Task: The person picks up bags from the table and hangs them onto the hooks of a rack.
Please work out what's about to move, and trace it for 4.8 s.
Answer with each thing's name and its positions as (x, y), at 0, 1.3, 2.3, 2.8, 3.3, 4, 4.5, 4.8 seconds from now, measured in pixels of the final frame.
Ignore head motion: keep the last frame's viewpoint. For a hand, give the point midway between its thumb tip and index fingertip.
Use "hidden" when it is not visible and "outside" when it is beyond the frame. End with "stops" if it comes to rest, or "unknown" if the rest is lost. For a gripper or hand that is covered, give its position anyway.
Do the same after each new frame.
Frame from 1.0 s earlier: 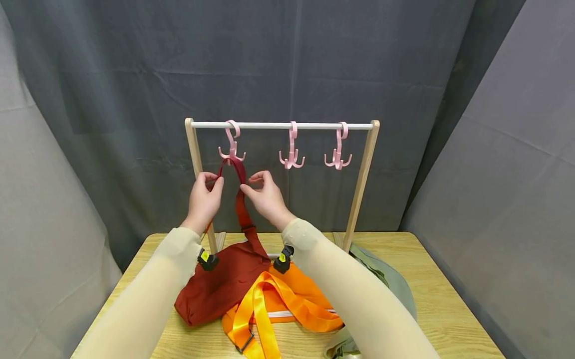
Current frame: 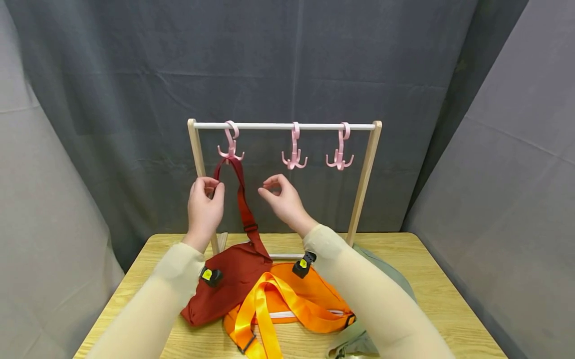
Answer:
left hand: (230, 184) (257, 213) (270, 241) (277, 261) (279, 275) (274, 282) stops
right hand: (271, 188) (295, 213) (297, 238) (294, 254) (291, 273) (294, 287) (294, 291) (295, 292)

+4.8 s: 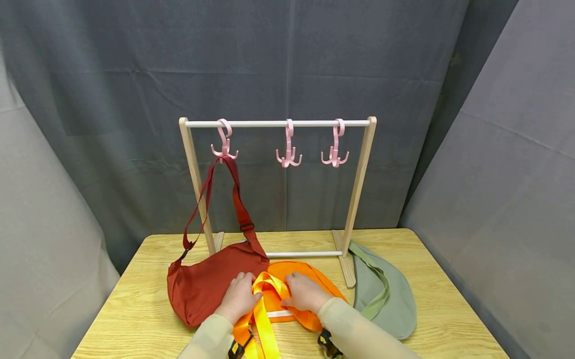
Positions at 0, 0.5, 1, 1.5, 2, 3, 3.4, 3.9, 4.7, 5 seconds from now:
left hand: (269, 285) (267, 288) (266, 287) (272, 279) (279, 278) (280, 283) (281, 285) (280, 286) (274, 283) (273, 282)

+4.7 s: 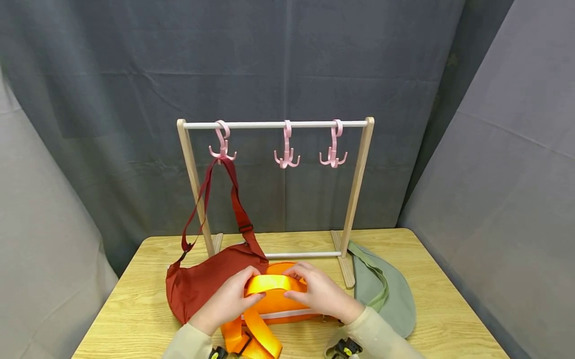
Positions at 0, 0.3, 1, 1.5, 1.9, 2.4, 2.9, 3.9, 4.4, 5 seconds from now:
left hand: (273, 284) (272, 283) (271, 275) (271, 271) (271, 266) (271, 263) (270, 259) (267, 246) (267, 240) (265, 234)
right hand: (293, 283) (295, 281) (296, 273) (297, 269) (299, 264) (302, 260) (305, 256) (305, 244) (305, 237) (305, 229)

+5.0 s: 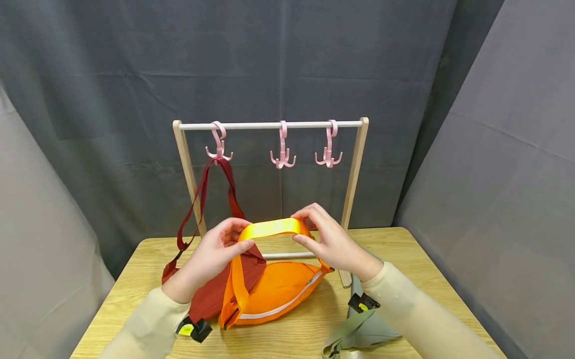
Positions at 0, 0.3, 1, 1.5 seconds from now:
left hand: (261, 234) (262, 235) (260, 231) (261, 218)
right hand: (301, 229) (302, 228) (306, 222) (308, 213)

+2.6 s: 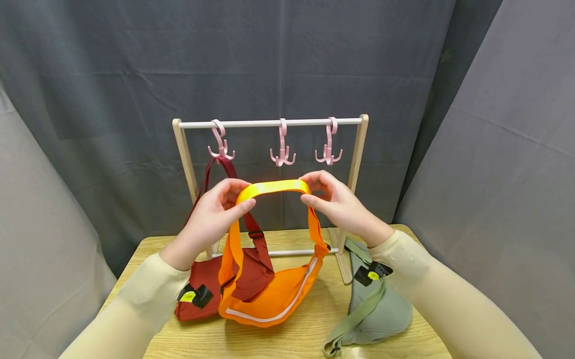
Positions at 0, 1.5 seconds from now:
left hand: (262, 195) (265, 173)
right hand: (309, 191) (301, 172)

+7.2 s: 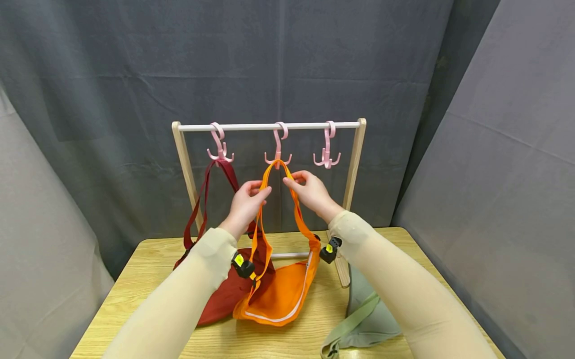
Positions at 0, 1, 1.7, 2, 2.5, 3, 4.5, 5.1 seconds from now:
left hand: (276, 185) (269, 196) (262, 205) (262, 211) (260, 227) (258, 237) (267, 267) (276, 277)
right hand: (296, 179) (310, 186) (316, 194) (322, 200) (334, 215) (336, 228) (340, 263) (342, 271)

